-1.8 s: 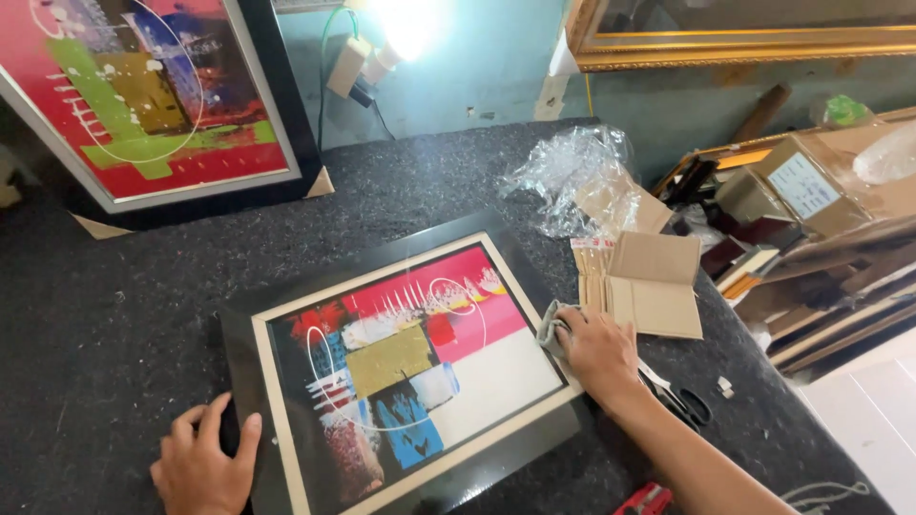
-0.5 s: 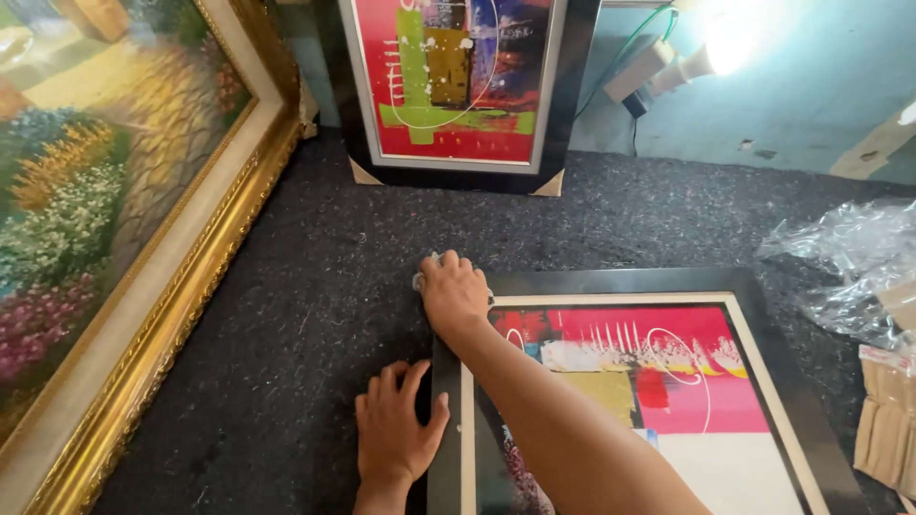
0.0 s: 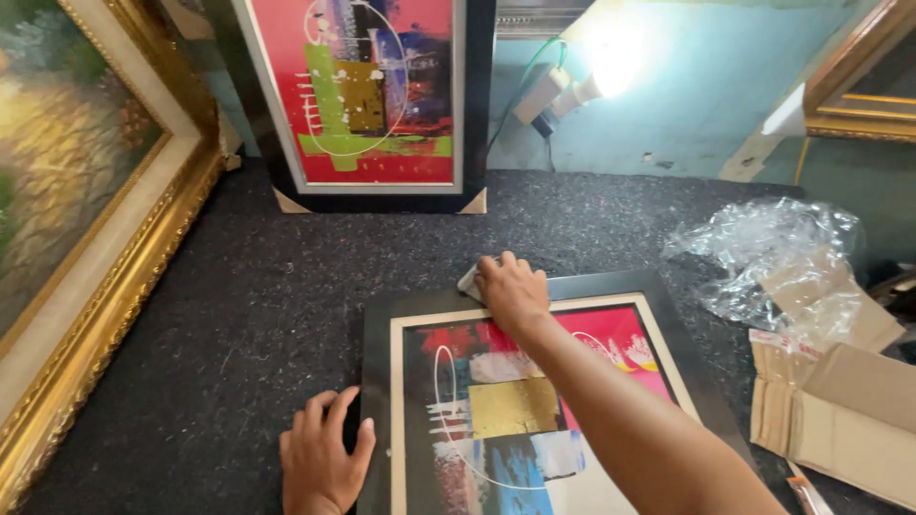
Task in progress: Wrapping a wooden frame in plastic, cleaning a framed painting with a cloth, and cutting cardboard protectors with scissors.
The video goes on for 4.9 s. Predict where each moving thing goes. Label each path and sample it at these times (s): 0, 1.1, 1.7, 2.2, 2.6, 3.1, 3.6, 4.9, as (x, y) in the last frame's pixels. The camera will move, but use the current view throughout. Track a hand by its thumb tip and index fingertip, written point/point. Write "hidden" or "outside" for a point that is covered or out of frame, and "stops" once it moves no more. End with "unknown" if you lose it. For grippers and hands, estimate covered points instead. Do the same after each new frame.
grey cleaning cloth: (472, 282) (673, 417) (512, 503) (610, 504) outside (725, 503) (654, 484) (349, 332)
left hand: (369, 418)/(355, 389) (359, 419)/(347, 392) (357, 423)/(345, 395) (358, 424)/(347, 395) (356, 427)/(346, 398) (357, 422)/(346, 397) (360, 422)/(347, 395) (344, 411)/(340, 387)
right hand: (475, 275)/(485, 271) (670, 427)/(679, 422) (507, 511)/(523, 499) outside/(610, 506) outside outside/(730, 506) (654, 505)/(658, 488) (346, 336)/(348, 324)

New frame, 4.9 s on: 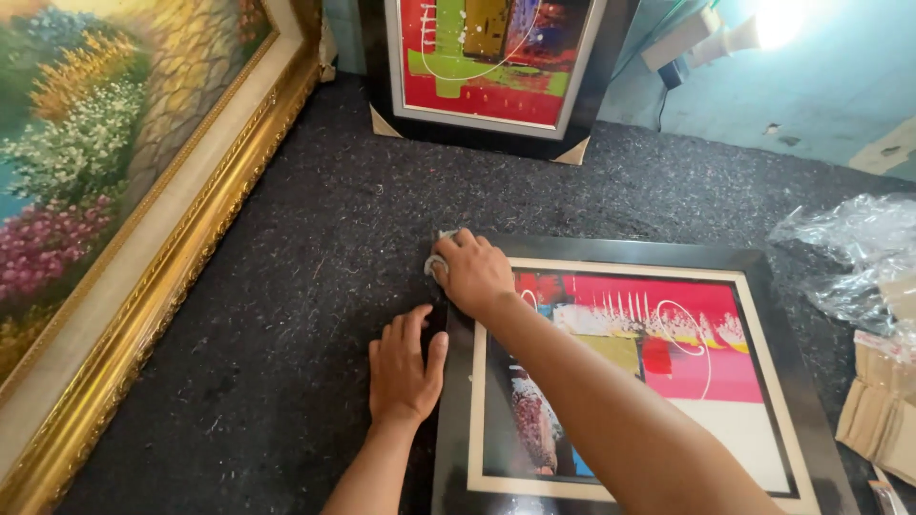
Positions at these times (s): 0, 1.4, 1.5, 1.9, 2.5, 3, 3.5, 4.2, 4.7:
grey cleaning cloth: (439, 260) (700, 467) (585, 469) (484, 489) (679, 465) (539, 485) (813, 478) (743, 271) (676, 236)
left hand: (442, 332)/(431, 310) (442, 368)/(438, 341) (442, 371)/(437, 343) (454, 387)/(435, 346) (464, 391)/(437, 349) (456, 389)/(437, 344) (458, 380)/(437, 337) (454, 366)/(435, 334) (459, 366)/(440, 328)
right hand: (437, 263)/(439, 253) (704, 485)/(711, 464) (602, 488)/(600, 474) outside/(488, 483) (671, 486)/(680, 468) outside/(537, 480) (811, 493)/(813, 482) (749, 278)/(754, 272) (681, 235)/(691, 235)

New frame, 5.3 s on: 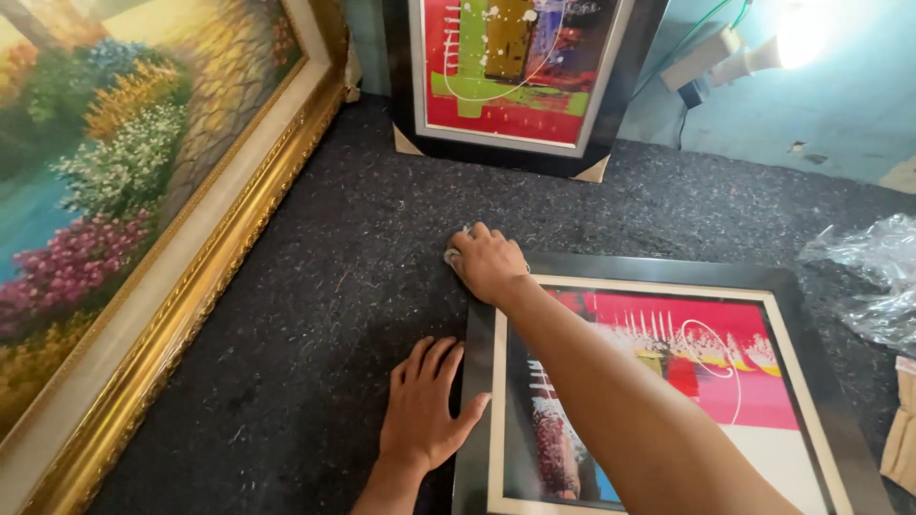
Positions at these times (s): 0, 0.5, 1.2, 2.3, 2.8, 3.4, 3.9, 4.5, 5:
black-framed abstract painting with cream border: (651, 401) (651, 401) (651, 401) (651, 401) (635, 407) (766, 448) (741, 476) (724, 423) (755, 402)
grey cleaning cloth: (455, 253) (443, 335) (617, 499) outside outside outside (724, 230) outside outside
left hand: (487, 390)/(461, 347) (407, 360)/(399, 324) (486, 416)/(458, 357) (483, 410)/(458, 353) (477, 323)/(456, 352) (461, 276)/(447, 323) (425, 247)/(440, 329) (461, 218)/(478, 223) (450, 243)/(460, 235)
right hand: (452, 254)/(455, 246) (436, 353)/(443, 340) outside/(629, 507) outside outside outside (754, 210)/(754, 242) outside outside

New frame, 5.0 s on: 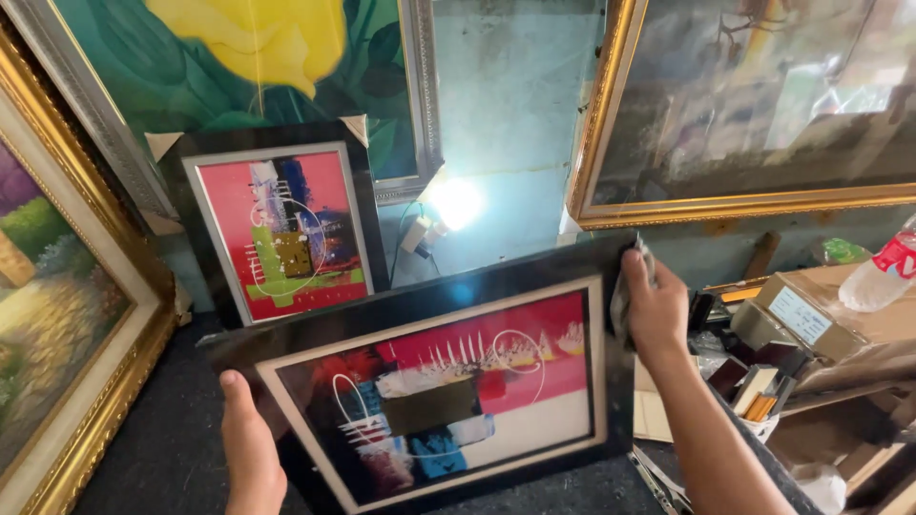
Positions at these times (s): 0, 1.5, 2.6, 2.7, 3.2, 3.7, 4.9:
black-framed abstract painting with cream border: (447, 401) (323, 382) (415, 321) (404, 325) (354, 362) (334, 379) (375, 435)
grey cleaning cloth: (627, 293) (448, 207) (387, 160) (402, 185) (480, 242) (486, 247) (530, 439)
left hand: (223, 373)/(249, 375) (113, 234)/(130, 256) (316, 148)/(308, 155) (282, 164)/(264, 175) (152, 258)/(135, 283) (361, 342)/(344, 277) (404, 425)/(384, 389)
right hand: (632, 253)/(643, 296) (462, 176)/(463, 191) (374, 174)/(409, 179) (390, 190)/(425, 204) (478, 244)/(493, 249) (499, 227)/(486, 232) (515, 420)/(526, 459)

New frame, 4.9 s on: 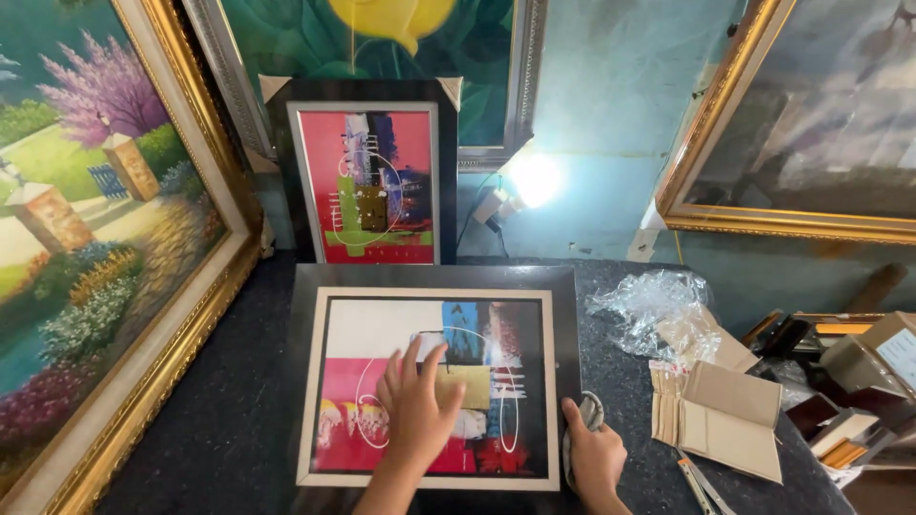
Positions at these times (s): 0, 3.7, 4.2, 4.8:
grey cleaning cloth: (584, 422) (657, 474) stops
black-handled scissors: (711, 494) (736, 514) outside outside
left hand: (461, 383)/(447, 345) (549, 480)/(545, 487) (685, 433)/(676, 432) (712, 432)/(682, 429)
right hand: (568, 401)/(572, 441) outside/(754, 507) outside outside

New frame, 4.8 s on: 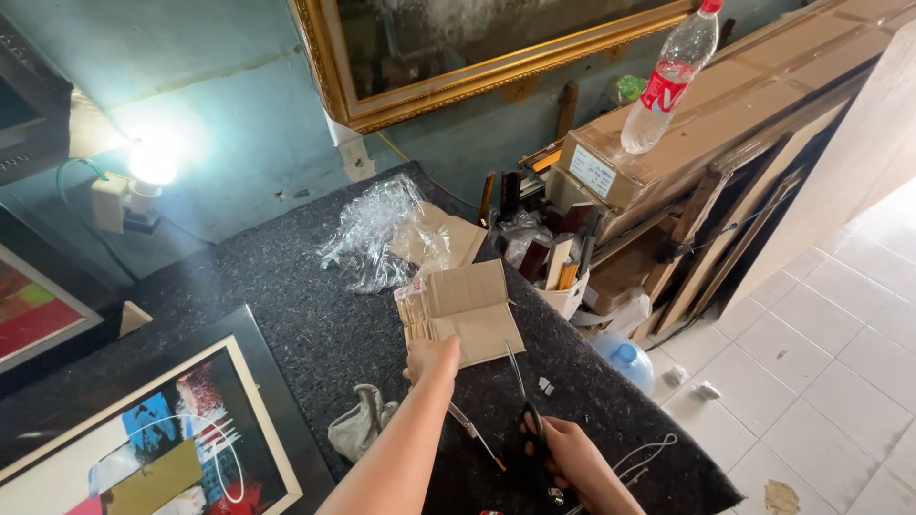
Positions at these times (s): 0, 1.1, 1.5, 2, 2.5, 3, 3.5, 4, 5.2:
black-handled scissors: (527, 408) (467, 439) (445, 453) (431, 441) (433, 443) (430, 438) (414, 439) (383, 450) (326, 453)
folded brown cardboard sheet: (464, 312) (384, 358) (392, 369) (399, 370) (397, 370) (398, 378) (384, 391) (292, 506) (255, 502)
left hand: (452, 342)/(432, 351) (323, 406)/(319, 398) (335, 413)/(322, 398) (346, 417)/(333, 408) (346, 418)/(328, 408) (350, 425)/(331, 410) (338, 446)/(324, 429) outside/(252, 494) outside
right hand: (530, 409)/(516, 431) (474, 446)/(457, 473) (451, 451)/(451, 496) (435, 441)/(432, 483) (432, 443)/(441, 477) (423, 438)/(429, 460) (409, 434)/(409, 467) (338, 490)/(357, 465) (268, 503)/(284, 453)

